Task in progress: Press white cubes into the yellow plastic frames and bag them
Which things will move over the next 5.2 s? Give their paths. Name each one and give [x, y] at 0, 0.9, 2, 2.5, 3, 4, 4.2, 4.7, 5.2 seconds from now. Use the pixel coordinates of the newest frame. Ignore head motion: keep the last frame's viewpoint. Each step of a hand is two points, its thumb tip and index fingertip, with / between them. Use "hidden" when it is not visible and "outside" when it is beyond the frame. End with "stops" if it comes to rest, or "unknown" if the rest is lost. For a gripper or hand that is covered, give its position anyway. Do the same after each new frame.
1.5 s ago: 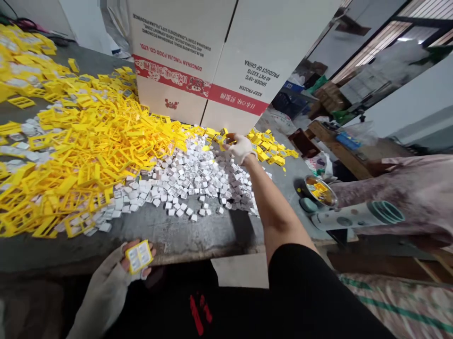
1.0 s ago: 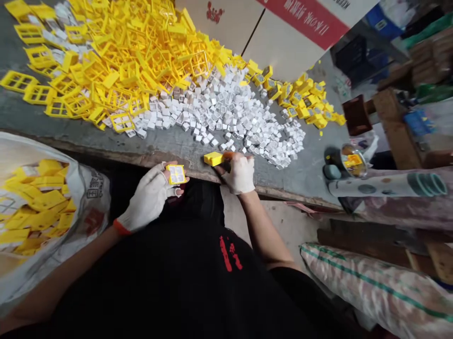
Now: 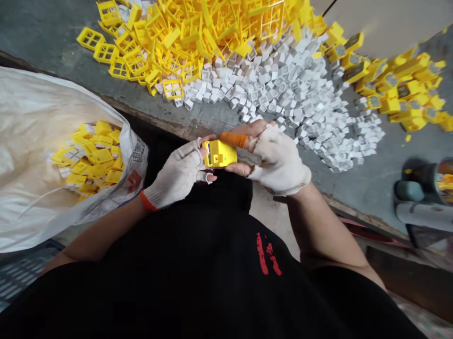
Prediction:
yellow plastic window frame: [209, 154] [210, 164] [162, 165] hidden hidden hidden hidden hidden hidden
yellow plastic housing: [224, 153] [213, 156] [164, 165] hidden hidden hidden hidden hidden hidden
yellow plastic window frame: hidden hidden hidden hidden [224, 162] [214, 152] [218, 153] [206, 151] [207, 153]
small white cube: hidden hidden hidden hidden hidden [249, 130] [239, 144] [202, 155] [204, 156]
left hand: [210, 147]/[213, 139] [215, 170]/[214, 153] unknown
right hand: [219, 168]/[213, 142] [224, 171]/[217, 149] [168, 129]/[181, 101] [260, 33]/[262, 4] [206, 181]/[211, 152] [254, 135]/[253, 131] [238, 146]/[235, 142] [250, 130]/[252, 126] [250, 138]/[248, 134]

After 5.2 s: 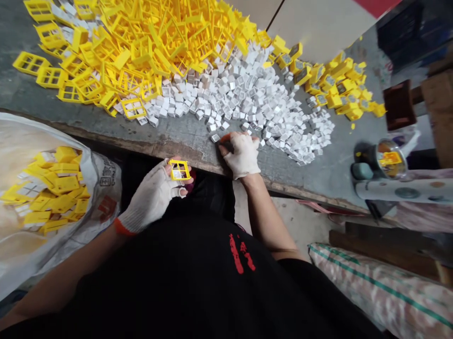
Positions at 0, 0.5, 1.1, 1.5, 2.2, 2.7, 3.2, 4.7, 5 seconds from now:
yellow plastic window frame: [180, 170] [182, 170] [176, 168] [178, 168] [180, 171] [179, 169] [181, 172] [182, 150] [178, 164]
yellow plastic housing: hidden hidden hidden hidden hidden hidden hidden [273, 80] [214, 151]
small white cube: [177, 174] [180, 175] [173, 172] [175, 172] [176, 175] [176, 174] [179, 177] [178, 154] [175, 168]
small white cube: [215, 137] [212, 142] [180, 171] [182, 173] [183, 176] [183, 175] [185, 176] [185, 153] [182, 169]
small white cube: hidden hidden hidden [208, 140] [176, 168] [175, 166] [176, 169] [177, 146] [175, 159]
small white cube: hidden hidden hidden hidden hidden hidden [193, 164] [184, 146] [183, 160]
left hand: [176, 163]/[177, 159] [179, 161]/[182, 160] [170, 159]/[172, 161] [171, 160]/[176, 161] [173, 164]/[178, 164] [173, 161]/[177, 162] [178, 167]/[178, 162] [180, 143]/[179, 142] [174, 152]/[178, 153]
right hand: [223, 147]/[221, 143] [212, 144]/[214, 143] [211, 141]/[210, 138] [204, 142]/[205, 139] [219, 127]/[214, 121] [209, 148]/[213, 147] [190, 168]/[194, 162] [267, 96]/[263, 74] [212, 161]/[202, 141]

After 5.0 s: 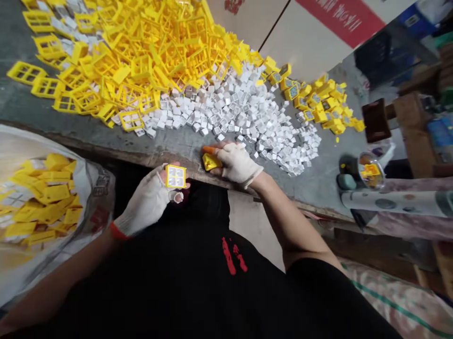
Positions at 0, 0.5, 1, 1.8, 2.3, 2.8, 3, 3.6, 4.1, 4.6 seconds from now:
yellow plastic window frame: [176, 177] [177, 181] [176, 187] [171, 189] hidden hidden hidden hidden hidden hidden
yellow plastic housing: [210, 161] [190, 179] [188, 184] [175, 182] hidden hidden hidden hidden hidden hidden
yellow plastic window frame: hidden hidden hidden hidden hidden hidden [160, 106] [203, 206] [205, 187] [200, 191]
left hand: [172, 166]/[175, 166] [177, 175]/[178, 168] [179, 182]/[183, 174] [174, 192]/[173, 178] unknown
right hand: [208, 171]/[198, 152] [188, 201]/[183, 164] [186, 204]/[182, 170] [182, 190]/[180, 174] unknown

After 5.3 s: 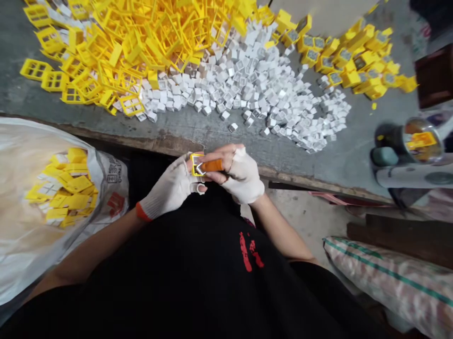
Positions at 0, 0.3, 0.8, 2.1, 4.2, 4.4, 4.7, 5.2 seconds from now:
yellow plastic window frame: [198, 165] [198, 183] [203, 171] [199, 165] hidden [184, 148] [186, 144] [191, 164]
yellow plastic housing: hidden hidden hidden hidden hidden hidden [306, 22] [224, 118]
left hand: [199, 157]/[201, 157] [198, 169]/[204, 175] [202, 163]/[207, 169] [196, 159]/[199, 154] unknown
right hand: [208, 176]/[200, 170] [204, 186]/[193, 179] [230, 140]/[219, 136] [203, 179]/[201, 170] [278, 64]/[275, 56] [267, 69]/[266, 59] [288, 51]/[289, 36] [222, 127]/[220, 132]

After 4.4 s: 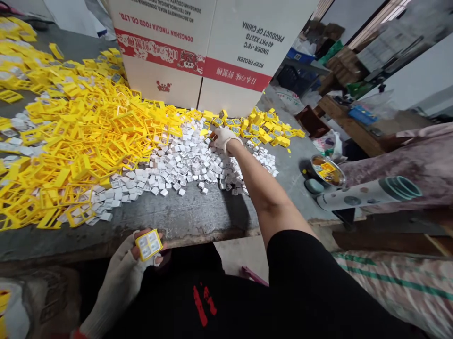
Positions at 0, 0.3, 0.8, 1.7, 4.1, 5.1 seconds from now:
yellow plastic window frame: [149, 245] [149, 244] [156, 270] [145, 283] hidden hidden
yellow plastic housing: hidden [223, 124] [185, 197] [161, 273] hidden hidden
yellow plastic window frame: hidden hidden hidden hidden [129, 197] outside
left hand: [150, 247]/[145, 233] [150, 244]/[147, 233] [151, 268]/[151, 257] [143, 282]/[151, 262] unknown
right hand: [211, 147]/[208, 140] [219, 139]/[217, 130] [185, 207]/[186, 207] [161, 302]/[153, 255] [121, 215]/[115, 186] [183, 201]/[178, 196]

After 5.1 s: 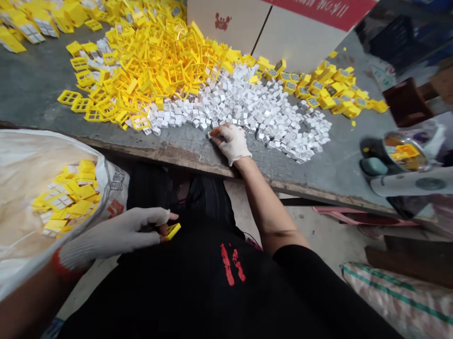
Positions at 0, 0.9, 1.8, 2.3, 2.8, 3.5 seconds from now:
yellow plastic window frame: [172, 231] [179, 175] [179, 168] [184, 177] [188, 171] [190, 175]
small white cube: hidden hidden [189, 166] [185, 181] [184, 174] [187, 178]
left hand: [166, 237]/[163, 241] [174, 167]/[177, 166] [174, 157]/[179, 162] [187, 168]/[190, 172] [190, 165]/[190, 168] [187, 166]/[190, 167]
right hand: [215, 139]/[211, 134] [181, 184]/[179, 184] [188, 169]/[187, 166] [203, 180]/[191, 177] [232, 141]/[233, 137] [201, 164]/[195, 162]

